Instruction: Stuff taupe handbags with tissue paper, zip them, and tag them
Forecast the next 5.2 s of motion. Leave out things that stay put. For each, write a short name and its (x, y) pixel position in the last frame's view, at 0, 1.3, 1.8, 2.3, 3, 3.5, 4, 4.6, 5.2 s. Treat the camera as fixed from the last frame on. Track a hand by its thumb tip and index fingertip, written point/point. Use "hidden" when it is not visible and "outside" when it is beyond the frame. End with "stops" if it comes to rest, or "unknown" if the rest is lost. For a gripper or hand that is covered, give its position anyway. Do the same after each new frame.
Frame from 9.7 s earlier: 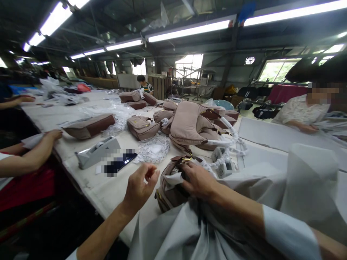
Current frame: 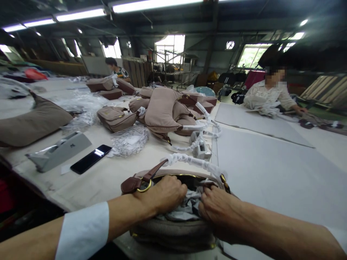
taupe handbag with wrapped strap: (176, 220) (175, 213) (175, 224) (176, 215) (177, 209) (178, 210) (170, 208) (170, 204) (160, 205)
grey tissue paper: (187, 206) (180, 194) (187, 203) (182, 196) (162, 189) (162, 191) (156, 193) (159, 196) (147, 180)
left hand: (180, 194)/(180, 196) (146, 212)/(145, 203) (172, 242)/(178, 218) (156, 212)/(150, 208) (218, 212)/(221, 202) (222, 192)/(222, 203) (233, 202)/(219, 202) (226, 197)/(216, 206) (188, 193)/(186, 201)
right hand: (214, 221)/(210, 213) (218, 216)/(212, 214) (218, 225)/(216, 228) (227, 229)/(227, 226) (228, 203)/(229, 192) (235, 198)/(233, 182) (229, 199)/(226, 191) (225, 205)/(225, 194) (194, 201)/(198, 190)

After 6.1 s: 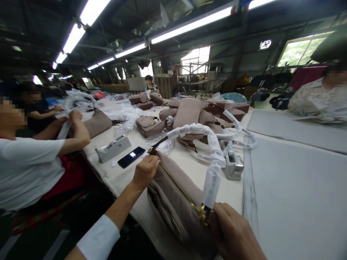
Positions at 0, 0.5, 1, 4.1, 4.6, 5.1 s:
taupe handbag with wrapped strap: (179, 206) (192, 181) (207, 193) (193, 174) stops
small white paper wrapper: hidden hidden hidden hidden (178, 171) (185, 176)
left hand: (160, 162)/(160, 163) (141, 170)/(140, 173) (188, 177)/(185, 161) (181, 169)/(183, 165) (178, 167)/(181, 167) (188, 175)/(193, 174)
right hand: (209, 216)/(210, 223) (222, 231)/(211, 226) (195, 184)/(195, 165) (186, 156)/(187, 158) (192, 150)/(194, 155) unknown

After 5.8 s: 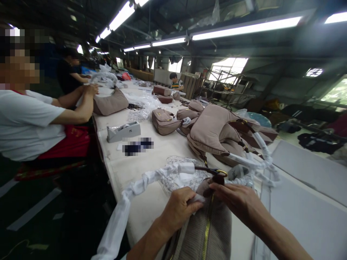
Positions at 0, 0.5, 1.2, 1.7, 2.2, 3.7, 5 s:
taupe handbag with wrapped strap: (205, 227) (204, 228) (207, 228) (209, 226) (210, 224) (218, 227) (219, 229)
small white paper wrapper: (197, 199) (202, 187) (209, 185) (207, 182) (205, 182) (217, 189) (219, 196)
left hand: (202, 202)/(193, 208) (211, 189)/(205, 196) (210, 190)/(213, 190) (213, 181)/(215, 182) (208, 183)/(211, 185) (220, 190)/(213, 198) (217, 199)/(219, 201)
right hand: (219, 191)/(211, 187) (221, 192)/(213, 184) (218, 188)/(208, 177) (219, 184)/(210, 178) (219, 183)/(215, 184) (273, 200)/(268, 203) (250, 200)/(257, 215)

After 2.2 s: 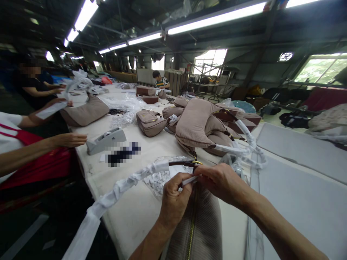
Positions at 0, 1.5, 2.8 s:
taupe handbag with wrapped strap: (195, 225) (205, 225) (205, 228)
small white paper wrapper: (188, 181) (200, 186) (203, 194)
left hand: (190, 182)/(194, 183) (203, 187)/(198, 196) (201, 196)/(204, 199)
right hand: (202, 179)/(199, 181) (259, 184)/(255, 187) (229, 193)/(238, 207)

